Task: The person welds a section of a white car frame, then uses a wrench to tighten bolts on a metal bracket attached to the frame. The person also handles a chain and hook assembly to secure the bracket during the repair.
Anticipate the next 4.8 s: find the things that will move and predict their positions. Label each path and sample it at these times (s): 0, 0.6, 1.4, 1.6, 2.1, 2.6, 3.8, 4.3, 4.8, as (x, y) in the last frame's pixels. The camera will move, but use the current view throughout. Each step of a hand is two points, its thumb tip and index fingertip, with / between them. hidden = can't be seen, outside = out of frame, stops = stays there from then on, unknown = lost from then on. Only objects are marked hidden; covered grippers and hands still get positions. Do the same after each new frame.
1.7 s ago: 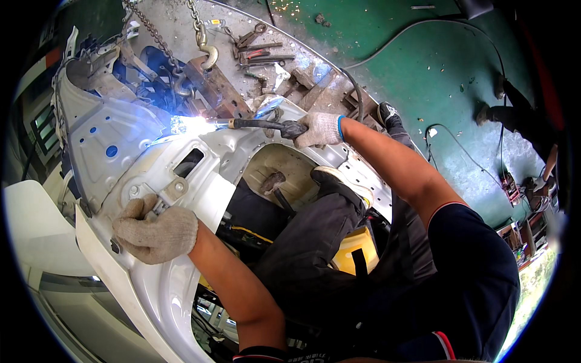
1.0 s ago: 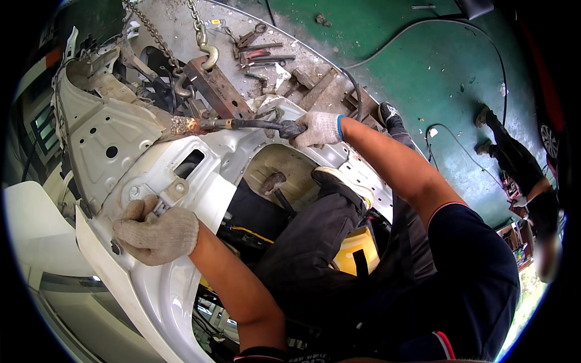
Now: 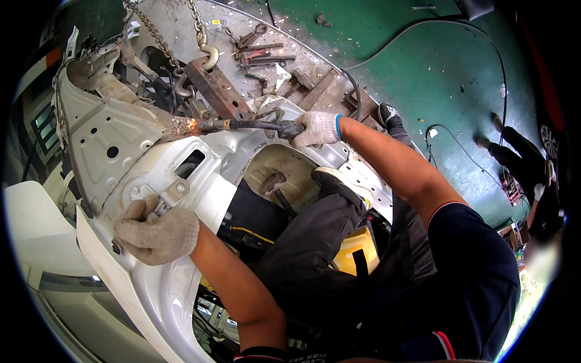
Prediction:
welding torch with black cable: (261, 124) (261, 125) (275, 128) (279, 128) (276, 126) (317, 93) (380, 105) (365, 86) (374, 37)
left hand: (115, 219)/(137, 204) (115, 229)/(140, 206) (114, 233)/(142, 208) (114, 233)/(142, 208) (117, 233)/(143, 207) (124, 220)/(144, 202) (135, 190)/(133, 169) (356, 189)/(343, 194) (338, 164)/(320, 178)
right hand: (295, 148)/(298, 143) (296, 148)/(298, 142) (306, 149)/(310, 145) (310, 150)/(314, 146) (308, 149)/(309, 144) (333, 119)/(333, 108) (402, 124)/(399, 108) (388, 82)/(377, 73) (398, 40)/(392, 32)

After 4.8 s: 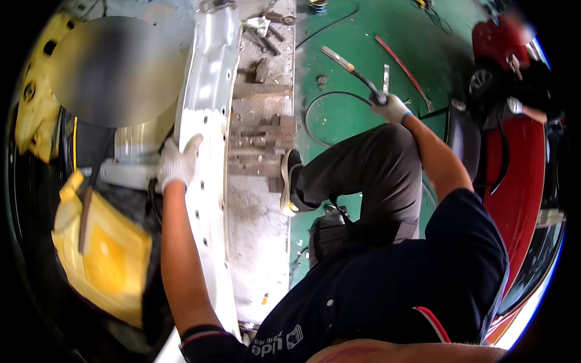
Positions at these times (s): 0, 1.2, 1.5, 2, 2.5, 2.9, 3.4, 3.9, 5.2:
welding torch with black cable: (363, 80) (313, 259) (244, 257) (233, 255) (222, 253) stops
left hand: (200, 137)/(168, 141) (343, 202)/(339, 197) (257, 246)/(261, 245) (232, 205)/(227, 210) (282, 240)/(278, 248) (341, 247)/(335, 244) (339, 252)/(336, 254) (332, 196)/(331, 201) (376, 159)/(368, 161)
right hand: (374, 112)/(375, 105) (336, 245)/(319, 225) (382, 151)/(383, 143) (434, 208)/(436, 209) (421, 178)/(422, 180) (428, 161)/(431, 162) (414, 162)/(419, 162) (426, 150)/(430, 151) (365, 38)/(368, 41)

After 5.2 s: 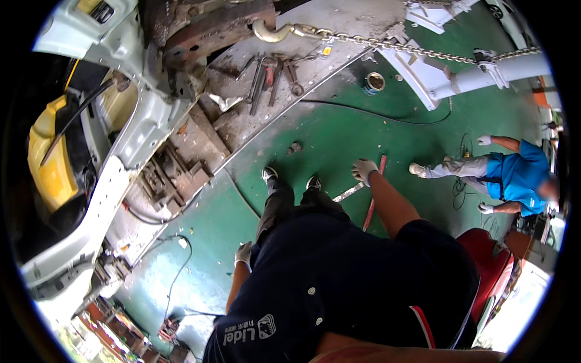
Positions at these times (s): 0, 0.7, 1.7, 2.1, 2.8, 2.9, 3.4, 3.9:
steel pulling clamp with ring: (292, 78) (294, 82) (314, 118) (244, 112) (255, 32) (244, 27) (185, 27) (171, 26)
left hand: (253, 246)/(250, 241) (252, 261)/(253, 262) (267, 174)/(270, 175) (247, 102)/(240, 92) (256, 47)/(230, 37) (245, 36)/(227, 34) (213, 13)/(211, 13) (180, 14)/(195, 17)
right hand: (356, 157)/(354, 163) (287, 89)/(296, 86) (314, 130)/(319, 126) (268, 130)/(258, 104) (262, 74)/(254, 47) (259, 59)/(260, 29) (222, 33)/(230, 11) (203, 30)/(211, 2)

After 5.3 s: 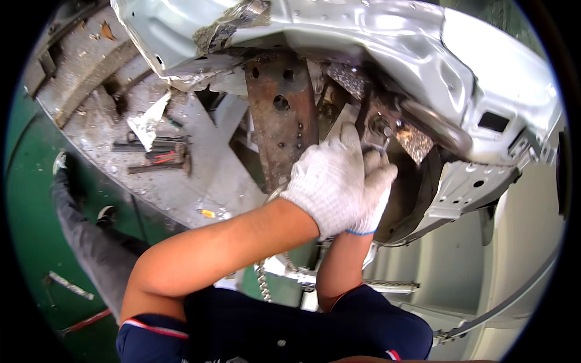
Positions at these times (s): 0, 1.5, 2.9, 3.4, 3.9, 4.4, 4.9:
steel pulling clamp with ring: (386, 125) (335, 111) (363, 95) (359, 115) (339, 99) (345, 108) (344, 111)
left hand: (388, 170)/(349, 145) (359, 140)/(337, 132) (376, 80)/(346, 94) (391, 108)/(363, 123) (338, 128)/(313, 102) (398, 94)/(341, 28) (448, 80)/(322, 48)
right hand: (353, 150)/(351, 148) (337, 152)/(348, 138) (330, 136)/(334, 117) (311, 135)/(326, 121) (323, 154)/(332, 138) (320, 153)/(328, 139) (319, 150)/(337, 142)

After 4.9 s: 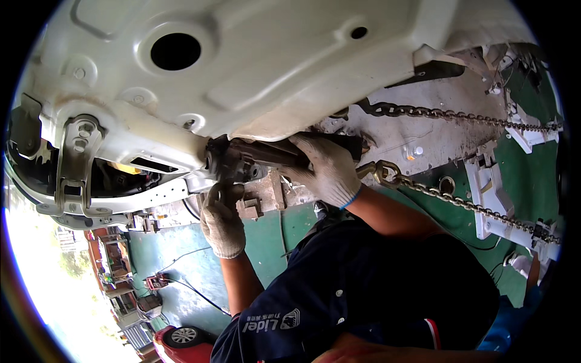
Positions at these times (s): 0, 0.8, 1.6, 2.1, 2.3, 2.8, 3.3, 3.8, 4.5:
steel pulling clamp with ring: (256, 157) (259, 155) (260, 151) (256, 155) (256, 154) (264, 147) (266, 127) (258, 143) (260, 148)
left hand: (202, 212)/(226, 185) (215, 201)/(234, 183) (220, 204)/(231, 176) (217, 211)/(229, 169) (218, 211)/(227, 170) (270, 151)/(270, 154) (268, 132)/(264, 130) (283, 137)/(291, 125) (274, 140)/(284, 124)
right hand: (285, 167)/(294, 136) (298, 163)/(304, 131) (296, 164)/(304, 137) (291, 167)/(285, 141) (289, 167)/(280, 143) (293, 159)/(282, 144) (292, 137)/(290, 129) (290, 162)/(282, 142) (294, 161)/(292, 120)

